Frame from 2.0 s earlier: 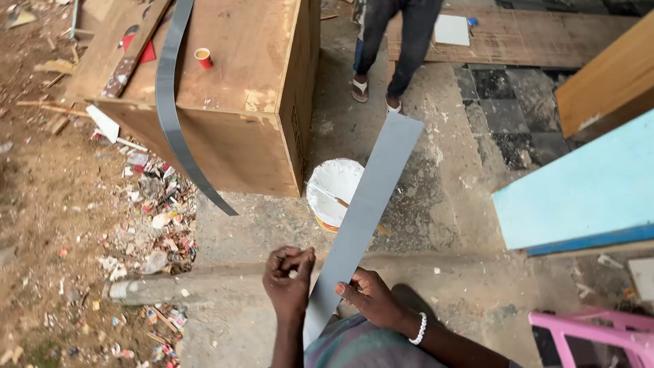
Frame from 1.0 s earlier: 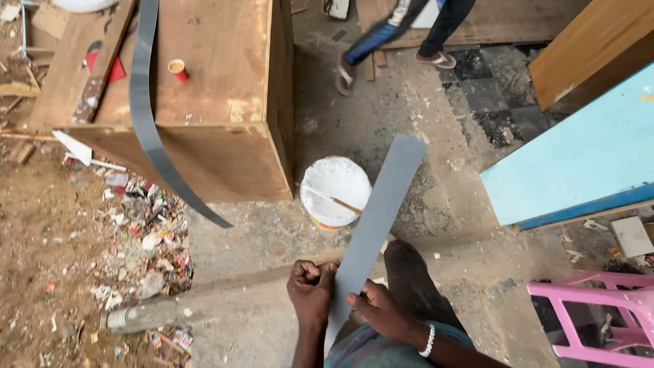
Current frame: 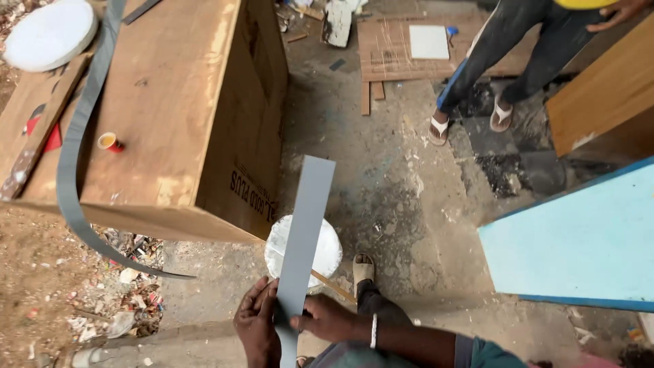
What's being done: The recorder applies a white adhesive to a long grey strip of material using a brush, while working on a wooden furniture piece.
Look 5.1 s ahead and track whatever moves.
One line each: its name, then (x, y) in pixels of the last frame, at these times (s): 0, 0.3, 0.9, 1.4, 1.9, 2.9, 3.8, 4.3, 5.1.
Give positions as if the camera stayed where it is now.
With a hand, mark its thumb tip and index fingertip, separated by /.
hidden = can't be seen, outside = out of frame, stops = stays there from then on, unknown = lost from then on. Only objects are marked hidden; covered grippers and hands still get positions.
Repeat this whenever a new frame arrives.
long grey laminate strip: (300, 256) (310, 248) (281, 334) (243, 255) (240, 219) (278, 241) (271, 240) (274, 255) (234, 282)
wooden glue-spreading stick: (321, 278) (321, 278) (321, 278) (321, 278) (317, 260) (312, 237) (330, 227) (316, 229) (342, 240)
left hand: (271, 292)/(265, 280) (283, 274)/(274, 266) (240, 327)/(237, 326) (223, 283)/(240, 269) (242, 244)/(247, 253) (277, 279)/(269, 288) (279, 263)/(273, 274) (287, 271)/(282, 295) (251, 306)/(243, 314)
right hand: (292, 321)/(291, 316) (304, 309)/(300, 305) outside/(300, 367) (276, 304)/(286, 300) (272, 282)/(267, 287) (334, 263)/(345, 251) (352, 223)/(348, 219) (331, 226)/(332, 225) (370, 250)/(370, 249)

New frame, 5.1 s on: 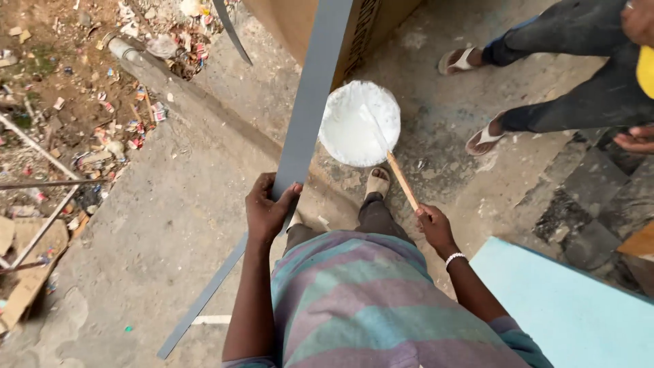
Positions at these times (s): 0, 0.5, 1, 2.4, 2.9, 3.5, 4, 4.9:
long grey laminate strip: (299, 148) (336, 154) (326, 143) (319, 129) (331, 134) (371, 141) (386, 132) (417, 107)
wooden glue-spreading stick: (396, 172) (408, 179) (416, 179) (426, 178) (442, 163) (472, 132) (477, 127) (501, 156)
left hand: (300, 184)/(287, 181) (319, 191)/(306, 188) (322, 181)/(313, 172) (320, 162)/(307, 165) (331, 164)/(313, 141) (354, 179)/(351, 156) (369, 170)/(363, 156) (394, 142)/(388, 141)
right hand: (416, 209)/(415, 206) (420, 213)/(419, 202) (413, 219)/(420, 206) (432, 210)/(420, 202) (449, 206)/(432, 197) (472, 183)/(464, 167) (474, 183)/(485, 162) (501, 215)/(511, 193)

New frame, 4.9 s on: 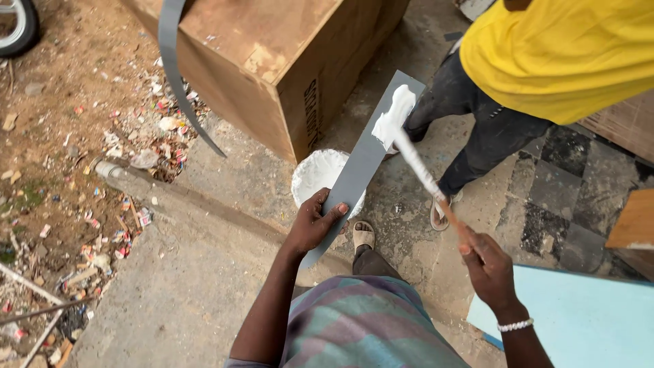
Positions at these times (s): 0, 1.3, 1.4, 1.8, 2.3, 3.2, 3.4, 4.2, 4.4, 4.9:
long grey laminate strip: (358, 172) (506, 105) (514, 99) (522, 108) (510, 118) (496, 138) (499, 135) (492, 141) (492, 141) (484, 135)
wooden glue-spreading stick: (437, 196) (548, 154) (553, 154) (572, 142) (534, 148) (583, 130) (565, 149) (604, 133) (595, 134) (536, 154)
left hand: (345, 205)/(344, 204) (501, 125)/(486, 125) (512, 114)/(499, 114) (518, 124)/(502, 127) (501, 139)/(488, 139) (481, 163)/(473, 160) (487, 162)/(487, 150) (479, 169)/(477, 139) (480, 170)/(478, 141) (478, 162)/(474, 131)
right hand: (461, 247)/(462, 225) (555, 199)/(540, 186) (558, 198)/(544, 185) (577, 186)/(562, 172) (532, 191)/(549, 169) (596, 180)/(608, 154) (577, 189)/(590, 165) (617, 168)/(625, 146) (611, 168)/(613, 150) (550, 188)/(555, 164)

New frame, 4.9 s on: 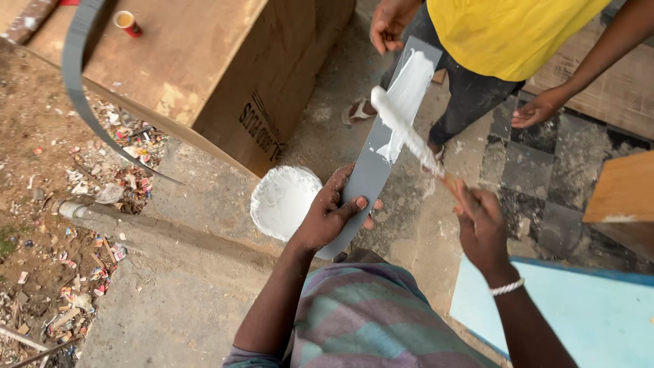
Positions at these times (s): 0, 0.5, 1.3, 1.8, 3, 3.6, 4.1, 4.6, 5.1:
long grey laminate strip: (372, 169) (367, 180) (371, 175) (379, 183) (376, 157) (370, 164) (379, 174) (382, 164) (381, 157)
wooden glue-spreading stick: (441, 174) (462, 161) (476, 125) (485, 142) (430, 156) (438, 192) (474, 147) (442, 161) (491, 192)
left hand: (365, 199)/(364, 163) (358, 210)/(355, 174) (358, 214)/(357, 178) (363, 224)/(363, 186) (371, 186)/(368, 156) (365, 189)/(360, 172) (352, 215)/(352, 208) (357, 201)/(356, 201) (350, 198)/(351, 200)
right hand: (459, 208)/(459, 184) (484, 183)/(481, 167) (481, 168)/(487, 140) (503, 166)/(497, 149) (444, 193)/(446, 167) (450, 231)/(447, 211) (489, 183)/(492, 154) (448, 195)/(454, 170) (510, 220)/(504, 204)

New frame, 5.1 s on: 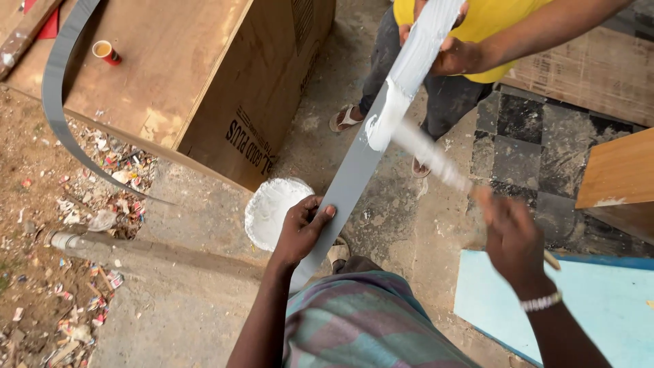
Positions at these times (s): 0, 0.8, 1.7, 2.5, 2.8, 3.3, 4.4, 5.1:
long grey laminate strip: (360, 164) (353, 164) (321, 200) (320, 207) (308, 196) (322, 191) (318, 189) (336, 177)
wooden glue-spreading stick: (470, 188) (420, 139) (410, 182) (408, 240) (362, 167) (399, 147) (380, 209) (461, 94)
left hand: (333, 207)/(334, 209) (327, 211)/(330, 215) (291, 250)/(293, 244) (290, 243)/(295, 237) (276, 251)/(282, 247) (280, 249)/(287, 247) (291, 240)/(296, 235) (292, 245)/(292, 243)
right hand: (491, 214)/(484, 199) (433, 177)/(432, 152) (426, 205)/(419, 180) (414, 261)/(413, 243) (372, 202)/(378, 175) (375, 171)/(376, 170) (390, 238)/(390, 227) (469, 118)/(471, 114)

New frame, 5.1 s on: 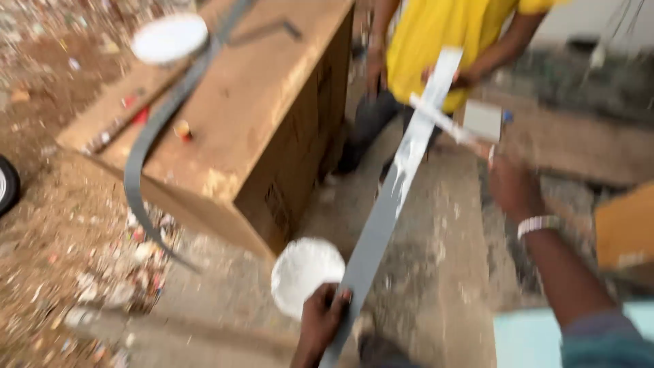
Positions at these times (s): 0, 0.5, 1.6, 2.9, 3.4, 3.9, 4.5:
long grey laminate strip: (381, 225) (380, 235) (378, 239) (369, 236) (371, 239) (368, 240) (374, 234)
wooden glue-spreading stick: (480, 148) (441, 205) (488, 154) (470, 165) (426, 222) (421, 227) (467, 169)
left hand: (347, 292)/(345, 292) (352, 287)/(351, 284) (345, 306)/(345, 305) (344, 293)/(345, 290) (347, 290)/(349, 290) (344, 288)/(347, 290) (349, 292)/(351, 295)
right hand: (492, 166)/(492, 163) (455, 221)/(449, 206) (497, 169)/(498, 164) (481, 181)/(478, 171) (437, 233)/(431, 222) (431, 247)/(424, 226) (475, 184)/(473, 182)

